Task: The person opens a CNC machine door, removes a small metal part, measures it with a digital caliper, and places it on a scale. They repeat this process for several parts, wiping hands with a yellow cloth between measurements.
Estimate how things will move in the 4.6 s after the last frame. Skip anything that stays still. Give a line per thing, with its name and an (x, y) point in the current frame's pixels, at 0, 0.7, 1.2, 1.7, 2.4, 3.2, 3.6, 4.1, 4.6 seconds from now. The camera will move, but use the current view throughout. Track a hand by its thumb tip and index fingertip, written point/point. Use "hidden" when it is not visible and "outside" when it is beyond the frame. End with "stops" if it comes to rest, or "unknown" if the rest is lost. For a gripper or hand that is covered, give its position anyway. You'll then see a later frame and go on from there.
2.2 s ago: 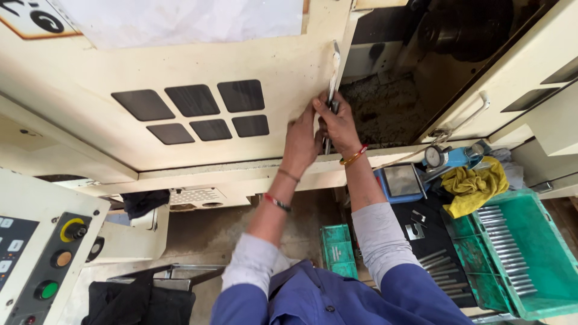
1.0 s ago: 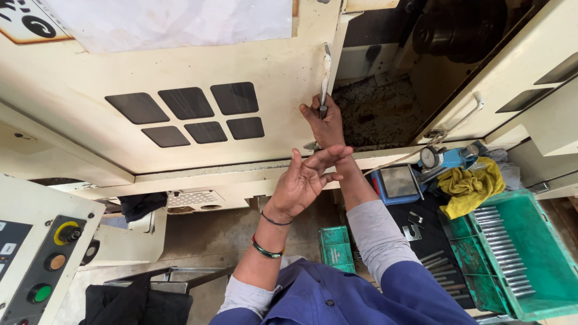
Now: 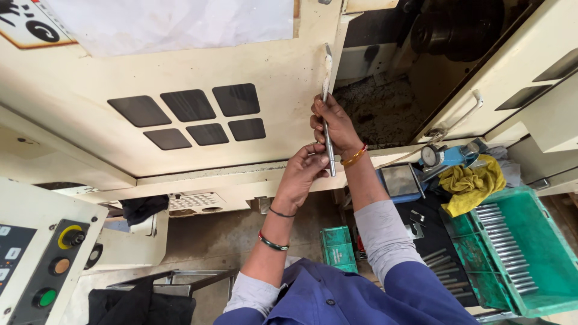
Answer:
cream sliding machine door: (181, 76) (181, 76) (181, 76) (181, 76) (181, 76) (181, 76) (181, 76) (181, 76) (191, 87)
steel rod: (329, 149) (324, 184) (329, 186) (328, 186) (333, 197) (313, 141) (327, 121) (340, 108) (355, 121)
left hand: (324, 159)/(324, 150) (323, 185)/(336, 175) (327, 187)/(343, 176) (327, 187)/(341, 176) (330, 195)/(338, 183) (317, 154)/(308, 136) (324, 137)/(319, 122) (325, 85)/(309, 67) (349, 87)/(350, 96)
right hand: (319, 101)/(316, 102) (309, 107)/(320, 110) (309, 107)/(321, 110) (308, 107)/(320, 111) (308, 105)/(320, 110) (349, 116)/(325, 106) (321, 113)/(312, 115) (333, 98)/(319, 97) (344, 115)/(333, 113)

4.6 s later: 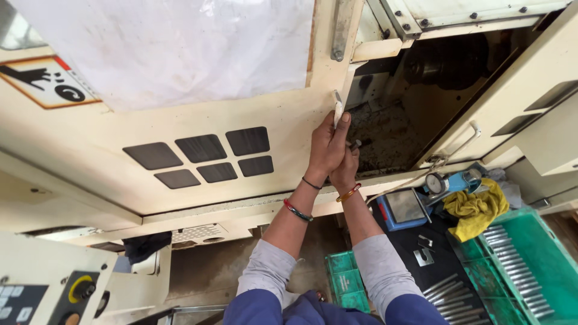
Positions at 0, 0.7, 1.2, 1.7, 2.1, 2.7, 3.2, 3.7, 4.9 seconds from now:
cream sliding machine door: (193, 122) (141, 155) (47, 187) outside outside outside outside outside (48, 133)
steel rod: (354, 146) (311, 167) (267, 169) (238, 145) (237, 140) (234, 131) (228, 114) (228, 116) (211, 96)
steel rod: hidden hidden (211, 105) (211, 105) (206, 103) (228, 102) (211, 136) (213, 142) (192, 236)
left hand: (348, 116)/(349, 123) (297, 158)/(303, 160) (208, 193)/(219, 187) (146, 223)/(164, 223) (146, 225)/(162, 226) (134, 232)/(152, 233) (137, 232)/(154, 234) (134, 237)/(152, 236) (111, 159)/(125, 161)
right hand: (342, 141)/(332, 139) (304, 177)/(303, 175) (271, 153)/(276, 155) (245, 116)/(264, 121) (228, 101)/(223, 111) (241, 106)/(268, 100) (234, 117)/(248, 106) (233, 127)/(247, 109) (199, 241)/(194, 237)

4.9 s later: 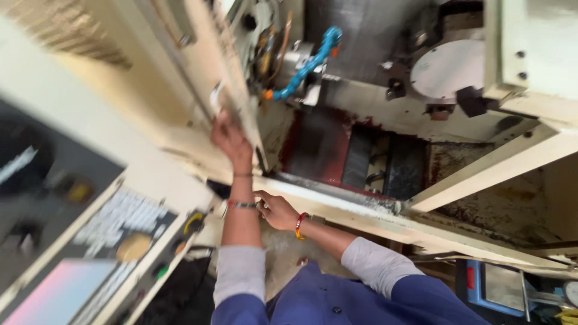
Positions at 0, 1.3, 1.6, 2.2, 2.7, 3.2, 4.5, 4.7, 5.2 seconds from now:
cream sliding machine door: (176, 59) (269, 85) (271, 75) (304, 91) (301, 96) (332, 114) stops
steel rod: (263, 206) (233, 251) (324, 276) (435, 307) (468, 299) (450, 288) (476, 291) (491, 310) outside
left hand: (221, 106)/(230, 110) (396, 120)/(394, 117) (432, 141)/(429, 139) (475, 163)/(462, 170) (472, 183)/(450, 156) (408, 276)/(411, 268) (419, 275)/(425, 269) (428, 282)/(433, 275) (425, 299)/(432, 292)
right hand: (258, 204)/(254, 198) (232, 235)/(211, 213) (334, 216)/(334, 205) (428, 291)/(429, 288) (458, 285)/(463, 284) (435, 278)/(440, 273) (484, 292)/(468, 272) (497, 314)/(487, 293) outside

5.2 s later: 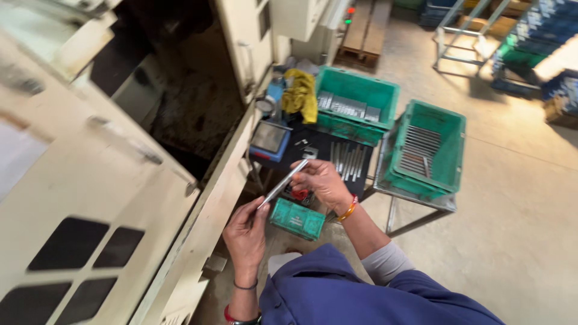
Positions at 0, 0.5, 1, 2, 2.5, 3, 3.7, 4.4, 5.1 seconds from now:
steel rod: (283, 184) (264, 180) (249, 193) (275, 147) (275, 143) (275, 145) (275, 139) stops
left hand: (265, 206)/(261, 198) (250, 215)/(242, 209) (252, 225)/(240, 218) (276, 150)/(276, 150) (276, 151)/(273, 151) (275, 152)/(274, 150) (275, 144)/(274, 144) stops
right hand: (298, 175)/(294, 167) (280, 158)/(274, 149) (253, 167)/(249, 156) (274, 152)/(273, 144) (274, 149)/(276, 145) (276, 150)/(276, 145) (275, 143)/(275, 138) (316, 85)/(317, 79) (272, 140)/(274, 136)

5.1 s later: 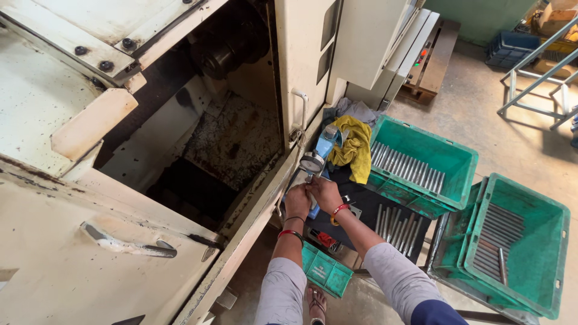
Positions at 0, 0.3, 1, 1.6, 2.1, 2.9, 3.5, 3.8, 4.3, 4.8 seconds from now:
steel rod: (309, 181) (309, 182) (309, 183) (331, 201) (405, 157) hidden hidden hidden hidden hidden
yellow cloth: (352, 145) (352, 145) (352, 145) (352, 145) (352, 145) (352, 150) (311, 277) (291, 299) (250, 289) (270, 276)
left hand: (309, 187)/(308, 186) (308, 185)/(308, 185) (309, 186)/(308, 185) (328, 212)/(328, 209) (369, 170)/(368, 170) (357, 170)/(354, 167) (295, 279)/(281, 251) (291, 279)/(281, 253) (278, 270)/(248, 232) (320, 272)/(314, 237)
right hand: (306, 185)/(309, 181) (307, 187)/(310, 182) (309, 187)/(311, 182) (327, 207)/(332, 207) (391, 153)/(395, 158) (385, 148)/(393, 143) (314, 243)/(301, 243) (284, 251)/(270, 257) (278, 246)/(280, 206) (283, 273)/(283, 210)

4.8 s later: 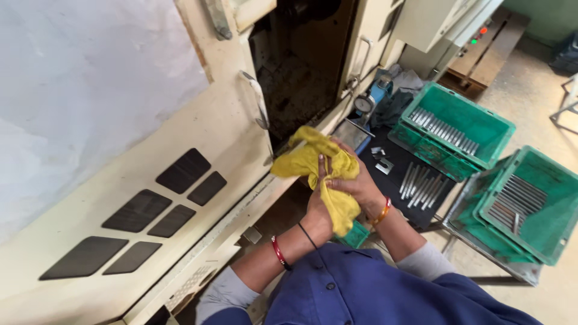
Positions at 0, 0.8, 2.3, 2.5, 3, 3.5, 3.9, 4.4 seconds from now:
yellow cloth: (323, 173) (349, 160) (321, 148) (328, 184) (329, 185) (359, 216) (353, 188) (344, 190)
left hand: (354, 198)/(356, 166) (347, 172)/(368, 160) (321, 149)/(315, 132) (324, 165)/(336, 150) (335, 187)/(325, 168) (350, 238)/(352, 214) (344, 188)/(340, 186) (358, 184)/(357, 182)
right hand: (328, 184)/(334, 140) (378, 152)/(371, 156) (411, 143)/(351, 123) (406, 140)/(347, 114) (384, 190)/(344, 136) (336, 232)/(328, 217) (336, 222)/(329, 204) (355, 174)/(333, 179)

